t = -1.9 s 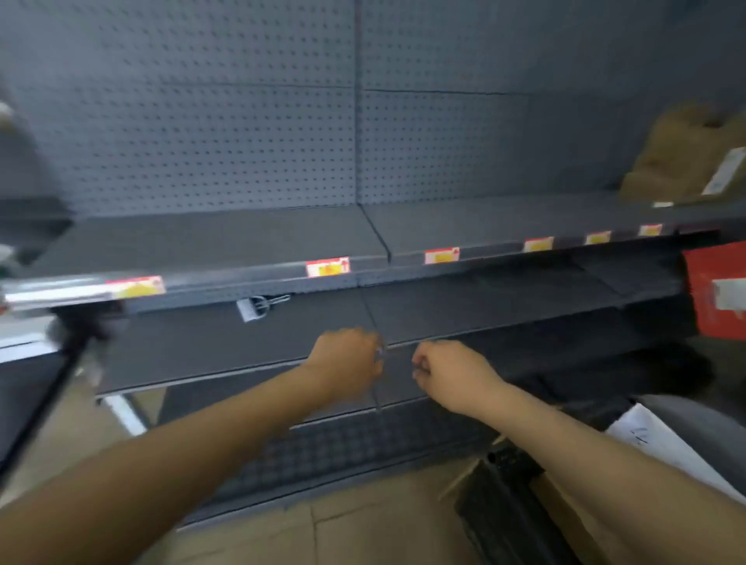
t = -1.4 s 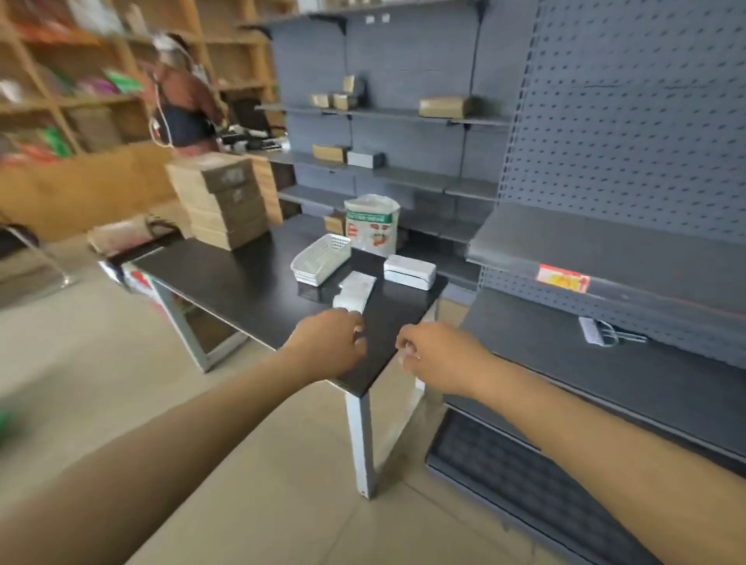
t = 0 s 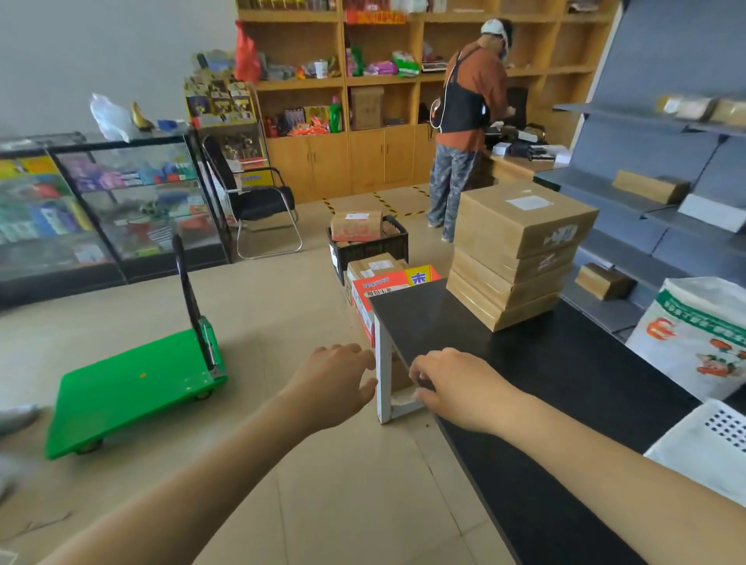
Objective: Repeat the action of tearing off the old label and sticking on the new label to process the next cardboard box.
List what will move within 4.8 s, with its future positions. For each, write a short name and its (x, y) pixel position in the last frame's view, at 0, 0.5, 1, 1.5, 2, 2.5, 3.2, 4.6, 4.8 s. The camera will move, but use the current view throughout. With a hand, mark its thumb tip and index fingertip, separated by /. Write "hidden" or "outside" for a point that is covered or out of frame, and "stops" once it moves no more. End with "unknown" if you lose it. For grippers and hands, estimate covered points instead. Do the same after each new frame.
brown cardboard box: (525, 219) (525, 219) (525, 219) (515, 216) (524, 198) (578, 235) (587, 329) (565, 372) (566, 372)
old white shipping label: (529, 203) (529, 203) (529, 203) (529, 206) (537, 187) (595, 224) (601, 324) (573, 377) (573, 377)
left hand: (382, 373)/(379, 357) (402, 250)/(399, 249) (465, 180)/(459, 185) (497, 191)/(496, 198) (502, 172)/(502, 181) (553, 193)/(555, 203) (556, 288)/(553, 292) (542, 344)/(535, 334) (545, 346)/(538, 332)
right hand: (412, 383)/(406, 368) (423, 254)/(423, 249) (503, 201)/(507, 202) (552, 215)/(567, 232) (560, 197)/(562, 206) (621, 240)/(631, 254) (630, 349)/(636, 358) (598, 373)/(606, 375) (605, 373)/(607, 376)

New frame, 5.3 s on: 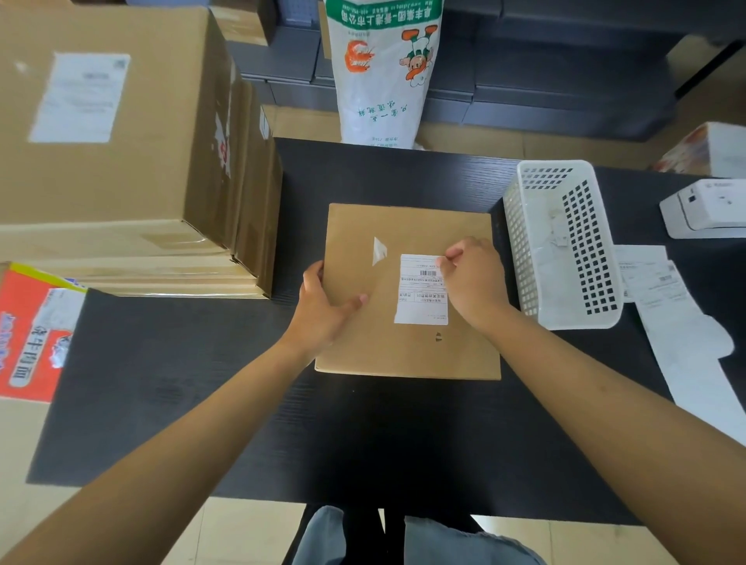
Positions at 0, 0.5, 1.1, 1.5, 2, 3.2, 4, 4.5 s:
left hand: (366, 291)/(327, 259) (368, 296)/(349, 251) (368, 300)/(347, 253) (368, 297)/(348, 253) (368, 298)/(348, 253) (368, 298)/(349, 253) (370, 302)/(359, 256) (373, 290)/(355, 248)
right hand: (443, 253)/(446, 252) (445, 253)/(448, 251) (445, 254)/(445, 254) (448, 263)/(448, 253) (451, 266)/(448, 253) (449, 256)/(447, 254) (439, 279)/(435, 282) (434, 266)/(442, 236)

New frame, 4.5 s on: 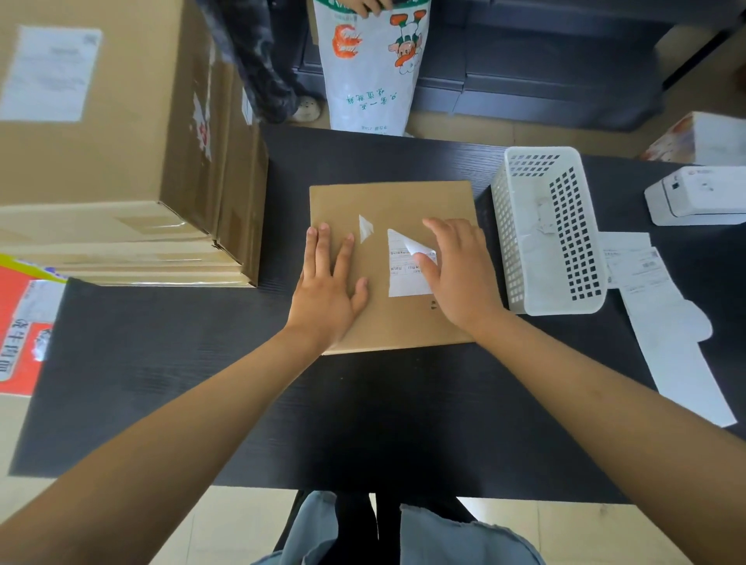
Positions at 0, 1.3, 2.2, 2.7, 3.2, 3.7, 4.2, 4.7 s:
old white shipping label: (409, 266) (408, 242) (569, 255) (542, 255) (554, 261) stops
left hand: (361, 277)/(342, 235) (365, 277)/(347, 233) (362, 276)/(351, 233) (364, 276)/(352, 233) (351, 259)/(343, 232) (417, 226)/(415, 207) (641, 262)/(621, 241) (709, 280)/(688, 261)
right hand: (421, 252)/(429, 222) (430, 234)/(418, 220) (580, 249)/(602, 236) (556, 255)/(549, 249) (479, 243)/(470, 225) (522, 257)/(516, 239) (737, 284)/(719, 265) outside

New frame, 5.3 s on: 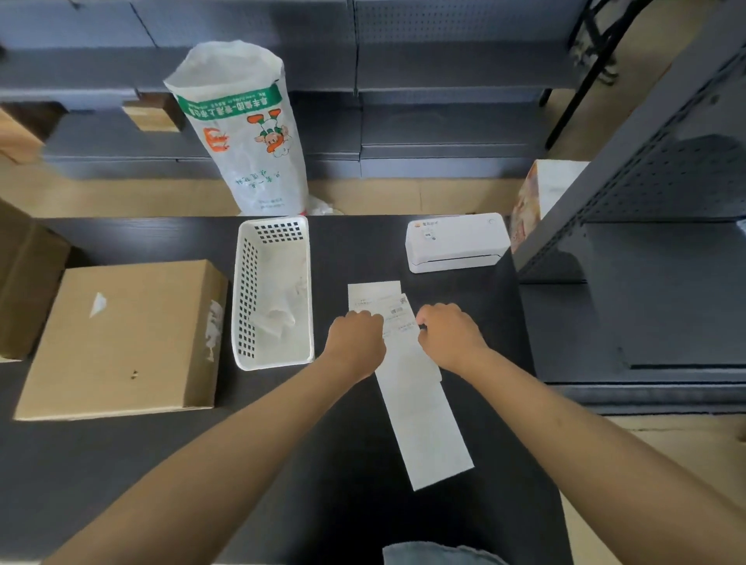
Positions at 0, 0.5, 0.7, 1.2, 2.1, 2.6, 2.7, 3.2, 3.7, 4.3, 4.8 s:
new white shipping label: (394, 317) (375, 321) (371, 321) (375, 327) (398, 341) (389, 326) (393, 322) (354, 294) (364, 266) (338, 285) (171, 306)
white backing paper strip: (414, 393) (415, 401) (414, 400) (416, 405) (415, 413) (417, 398) (420, 394) (426, 402) (412, 390) stops
left hand: (380, 327)/(378, 321) (415, 338)/(410, 318) (409, 339)/(405, 321) (408, 334)/(406, 329) (394, 331)/(396, 332) (376, 319)/(374, 323) (371, 319)/(369, 323) (320, 269)/(320, 270) (332, 264)/(332, 256) (328, 306)/(327, 285) (98, 318)/(109, 310)
right hand: (425, 323)/(422, 321) (413, 356)/(429, 333) (414, 355)/(423, 335) (408, 348)/(414, 332) (404, 335)/(412, 335) (427, 364)/(433, 356) (432, 366)/(433, 360) (447, 373)/(434, 372) (430, 327)/(443, 350) (352, 280)/(354, 280) (181, 303)/(184, 296)

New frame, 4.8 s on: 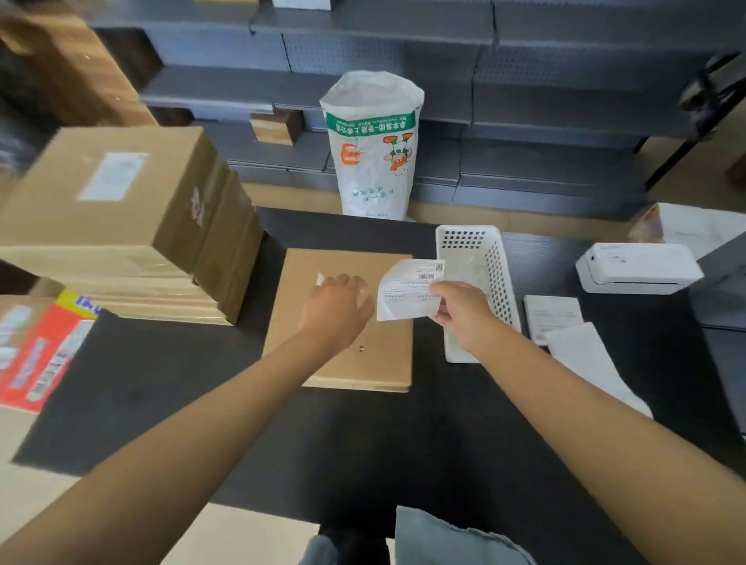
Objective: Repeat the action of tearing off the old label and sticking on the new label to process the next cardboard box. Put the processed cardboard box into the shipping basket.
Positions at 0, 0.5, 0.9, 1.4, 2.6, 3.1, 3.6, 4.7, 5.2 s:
brown cardboard box: (344, 318) (344, 318) (344, 318) (344, 318) (344, 318) (344, 318) (343, 316) (426, 227) outside
new white shipping label: (409, 290) (332, 298) (338, 304) (339, 305) (342, 306) (341, 307) (342, 307) (434, 197) outside
left hand: (369, 291)/(363, 286) (304, 286)/(301, 292) (311, 291)/(311, 293) (315, 296)/(309, 286) (321, 306)/(326, 275) (299, 292)/(290, 264) (295, 299)/(281, 303) (361, 168)/(348, 181) outside
right hand: (430, 287)/(429, 282) (349, 293)/(349, 292) (358, 296)/(358, 301) (360, 301)/(371, 285) (358, 309)/(369, 276) (378, 294)/(393, 272) (404, 313)/(412, 321) (534, 224)/(539, 247) outside

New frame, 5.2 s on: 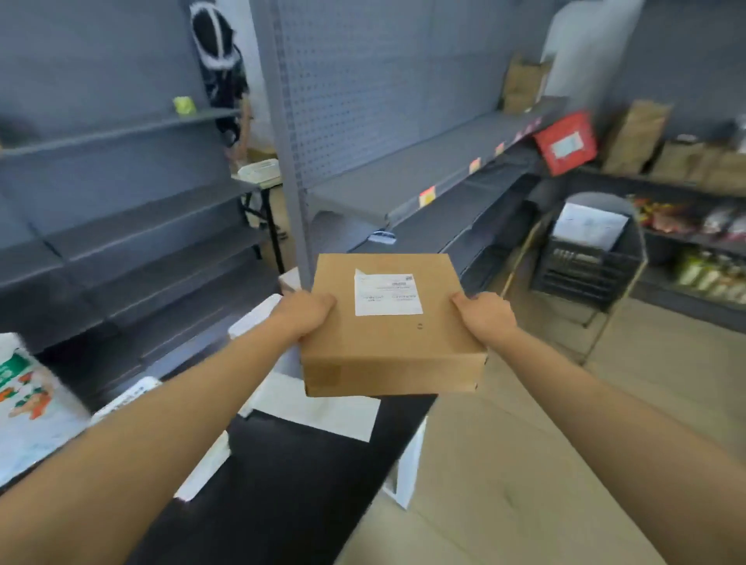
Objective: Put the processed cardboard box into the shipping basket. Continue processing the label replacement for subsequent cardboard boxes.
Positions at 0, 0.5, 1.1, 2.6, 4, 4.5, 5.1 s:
brown cardboard box: (392, 320) (615, 303) (677, 264) (593, 234) (583, 240) stops
new white shipping label: (387, 294) (623, 278) (687, 244) (597, 221) (587, 227) stops
left hand: (329, 292)/(308, 302) (570, 260)/(547, 270) (647, 228)/(628, 239) (581, 208)/(571, 213) (573, 216)/(567, 217) (612, 144)/(605, 143) (597, 131)/(585, 130)
right hand: (456, 289)/(462, 312) (703, 295)/(698, 322) outside (627, 223)/(627, 233) (618, 225)/(618, 228) (644, 149)/(648, 148) (621, 133)/(620, 130)

